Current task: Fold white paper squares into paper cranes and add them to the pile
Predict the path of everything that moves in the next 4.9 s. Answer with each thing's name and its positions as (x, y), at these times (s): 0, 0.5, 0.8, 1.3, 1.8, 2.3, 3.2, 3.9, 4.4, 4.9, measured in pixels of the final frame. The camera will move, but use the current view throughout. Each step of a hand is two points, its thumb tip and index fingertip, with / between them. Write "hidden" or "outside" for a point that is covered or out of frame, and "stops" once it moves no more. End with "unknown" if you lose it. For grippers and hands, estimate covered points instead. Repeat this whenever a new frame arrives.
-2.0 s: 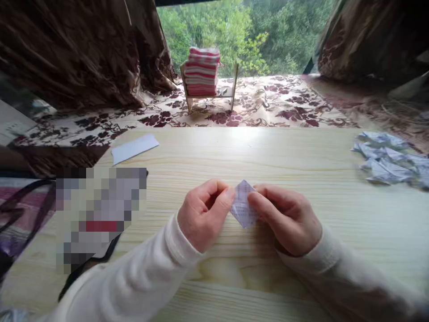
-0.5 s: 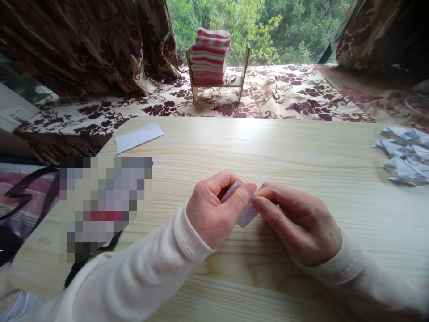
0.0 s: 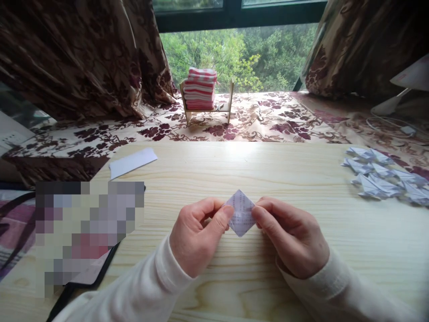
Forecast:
folded white paper square: (240, 213) (241, 217) (234, 211) (246, 210) (251, 214) (249, 210) (237, 219) (239, 220) (238, 233) (236, 246)
left hand: (233, 209)/(233, 223) (235, 211)/(229, 230) (230, 206)/(226, 222) (253, 225)/(251, 218) (240, 224)/(243, 231) (234, 220)/(247, 203) (225, 210)/(233, 206) (225, 209)/(226, 221) unknown
right hand: (254, 209)/(255, 229) (252, 214)/(259, 238) (265, 207)/(256, 204) (254, 221)/(248, 201) (263, 211)/(254, 210) (261, 200)/(252, 206) (247, 227)/(240, 208) (247, 222)/(244, 217) unknown

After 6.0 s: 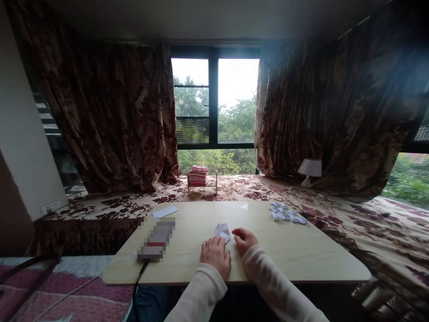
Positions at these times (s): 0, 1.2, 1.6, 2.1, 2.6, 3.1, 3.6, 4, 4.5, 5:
right hand: (232, 234)/(231, 233) (231, 236)/(231, 238) (231, 234)/(231, 235) (232, 234)/(232, 232) (233, 233)/(233, 235) (239, 243)/(236, 243) (228, 230)/(230, 233) (226, 232)/(226, 235) (225, 235)/(225, 236) (225, 235)/(222, 235)

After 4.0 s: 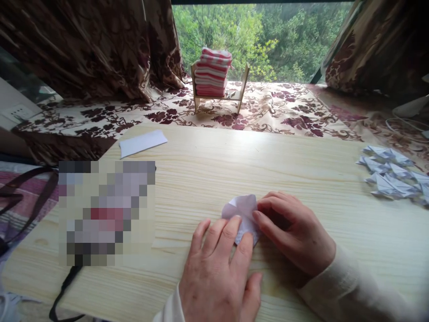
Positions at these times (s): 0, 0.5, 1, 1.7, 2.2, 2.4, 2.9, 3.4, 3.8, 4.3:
folded white paper square: (243, 219) (238, 215) (236, 214) (240, 224) (243, 231) (240, 231) (241, 236) (239, 234) (235, 232) (232, 229)
left hand: (252, 268)/(252, 236) (251, 265)/(251, 231) (256, 262)/(253, 234) (225, 223)/(222, 221) (232, 222)/(235, 220) (224, 230)/(233, 222) (226, 234)/(236, 225) (220, 219)/(222, 232) (222, 213)/(219, 226) (223, 254)/(229, 240)
right hand: (254, 212)/(252, 217) (251, 218)/(249, 219) (250, 218)/(243, 217) (254, 216)/(251, 221) (253, 223)/(250, 230) (251, 224)/(248, 231) (250, 226)/(251, 237) (251, 224)/(248, 233) (251, 226)/(250, 236) (250, 225)/(247, 233)

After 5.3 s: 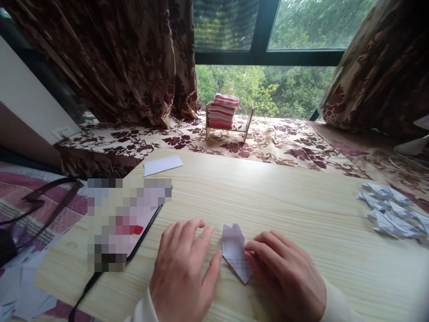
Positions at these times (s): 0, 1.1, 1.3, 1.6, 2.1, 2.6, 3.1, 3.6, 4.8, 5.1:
folded white paper square: (236, 253) (242, 259) (244, 260) (242, 259) (242, 260) (241, 259) stops
left hand: (217, 251)/(220, 233) (233, 247)/(240, 246) (235, 249)/(241, 247) (235, 250)/(239, 249) (234, 246)/(235, 250) (234, 253)/(236, 248) (229, 259)/(234, 254) (231, 256)/(233, 249) (232, 237)/(238, 239) (227, 264)/(234, 254)
right hand: (251, 256)/(244, 255) (253, 255)/(245, 256) (253, 255)/(247, 258) (252, 256)/(244, 253) (253, 257)/(246, 257) (253, 258)/(242, 253) (253, 260)/(240, 254) (253, 264)/(241, 258) stops

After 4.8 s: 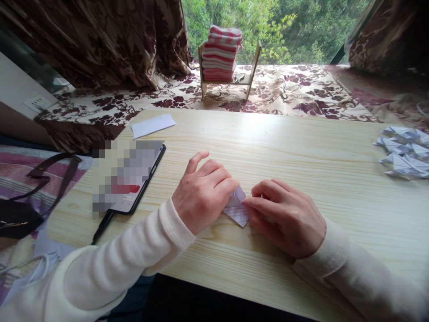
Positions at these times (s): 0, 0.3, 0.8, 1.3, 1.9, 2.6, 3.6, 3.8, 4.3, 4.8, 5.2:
left hand: (230, 185)/(236, 188) (225, 209)/(232, 200) (232, 209)/(235, 200) (230, 204)/(234, 198) (219, 207)/(229, 201) (230, 194)/(225, 192) (223, 189)/(220, 195) (218, 196)/(224, 191) (224, 200)/(228, 195) stops
right hand: (251, 209)/(242, 206) (252, 209)/(241, 205) (253, 208)/(240, 203) (255, 211)/(239, 206) (253, 211)/(239, 207) (253, 210)/(238, 205) (254, 209)/(239, 205) (253, 209)/(239, 206) (252, 208)/(239, 205) (247, 205)/(232, 196) (247, 205)/(231, 196)

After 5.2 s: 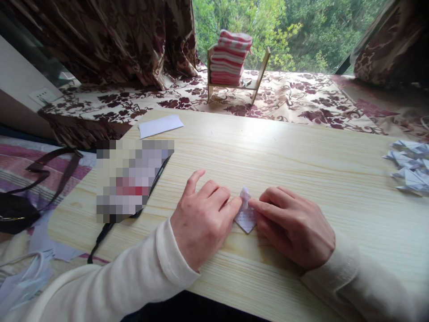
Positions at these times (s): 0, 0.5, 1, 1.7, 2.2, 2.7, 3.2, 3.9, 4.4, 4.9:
left hand: (237, 206)/(241, 202) (228, 206)/(235, 205) (229, 223)/(242, 211) (253, 233)/(259, 213) (248, 232)/(255, 210) (247, 230)/(260, 209) (248, 229)/(257, 207) (247, 228)/(256, 205) (242, 228)/(255, 208) (230, 211)/(242, 200)
right hand: (258, 214)/(241, 203) (258, 215)/(242, 205) (260, 212)/(242, 203) (268, 215)/(251, 209) (268, 215)/(248, 207) (273, 212)/(248, 201) (273, 211)/(246, 201) (267, 213)/(249, 202) (272, 215)/(253, 210) (268, 214)/(249, 207)

